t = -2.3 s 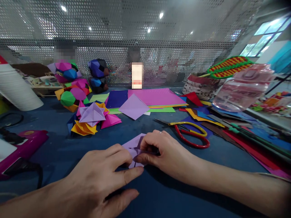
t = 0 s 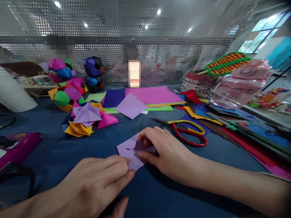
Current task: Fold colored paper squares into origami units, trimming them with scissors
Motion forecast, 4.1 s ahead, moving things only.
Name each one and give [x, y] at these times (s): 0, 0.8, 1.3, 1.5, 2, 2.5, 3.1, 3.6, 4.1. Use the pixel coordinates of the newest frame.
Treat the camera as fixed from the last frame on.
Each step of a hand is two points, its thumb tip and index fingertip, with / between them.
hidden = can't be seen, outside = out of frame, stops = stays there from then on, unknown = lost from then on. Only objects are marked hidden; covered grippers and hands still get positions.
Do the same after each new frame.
folded lavender origami paper: [134, 151] [136, 152] [132, 146] [130, 155] [120, 137] [93, 119] [98, 127] [94, 130] [97, 121]
left hand: [115, 185]/[133, 179] [120, 153]/[132, 145] [123, 147]/[124, 127] [128, 150]/[129, 145] [124, 142]/[126, 131] [104, 118]/[106, 111] [109, 126]/[110, 117] [105, 128]/[108, 123] [106, 129]/[117, 129]
right hand: [140, 151]/[140, 144] [141, 155]/[140, 135] [149, 150]/[147, 159] [150, 153]/[146, 167] [128, 143]/[128, 142] [108, 119]/[112, 127] [113, 131]/[116, 136] [112, 134]/[114, 140] [115, 128]/[116, 130]

